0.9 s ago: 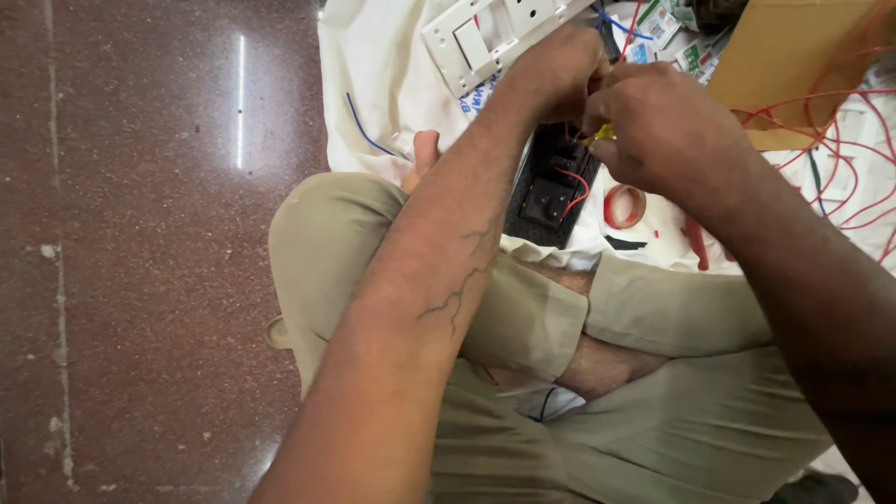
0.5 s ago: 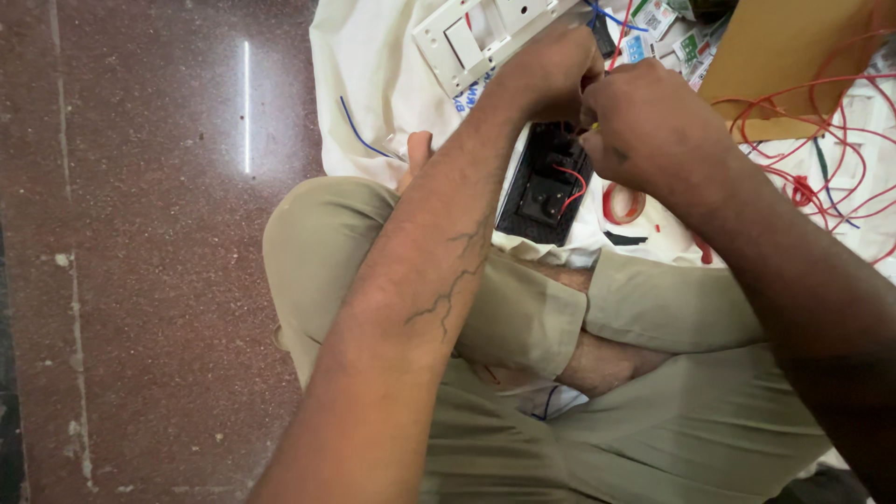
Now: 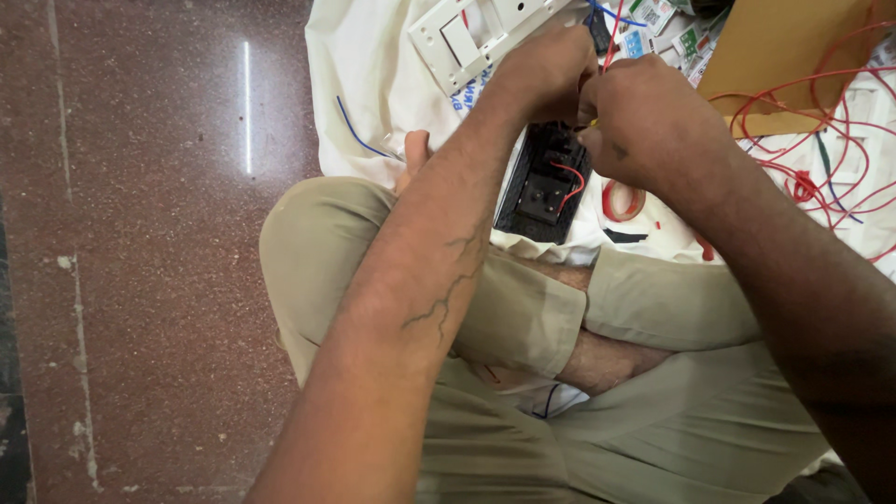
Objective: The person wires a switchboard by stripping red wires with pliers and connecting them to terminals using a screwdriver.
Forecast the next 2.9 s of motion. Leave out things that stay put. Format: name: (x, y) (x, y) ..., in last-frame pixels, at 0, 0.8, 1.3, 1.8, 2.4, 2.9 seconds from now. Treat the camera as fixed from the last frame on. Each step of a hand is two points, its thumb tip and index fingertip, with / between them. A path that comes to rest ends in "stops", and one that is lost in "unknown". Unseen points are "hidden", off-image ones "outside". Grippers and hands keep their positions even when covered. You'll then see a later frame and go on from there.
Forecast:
black switchboard panel: (553, 157) (557, 155) (566, 147) (566, 158) (568, 164) (566, 175)
yellow-handled screwdriver: (594, 123) hidden hidden (640, 159) (645, 161) (617, 177)
left hand: (577, 109)/(572, 95) (553, 77)/(541, 61) (574, 119)/(539, 125) (574, 139)/(550, 139) (573, 148)/(542, 140) (567, 154)/(543, 152)
right hand: (588, 140)/(592, 118) (590, 154)/(609, 133) (609, 152)/(646, 136) (619, 175)/(639, 138) (633, 171)/(644, 158) (636, 202)/(645, 189)

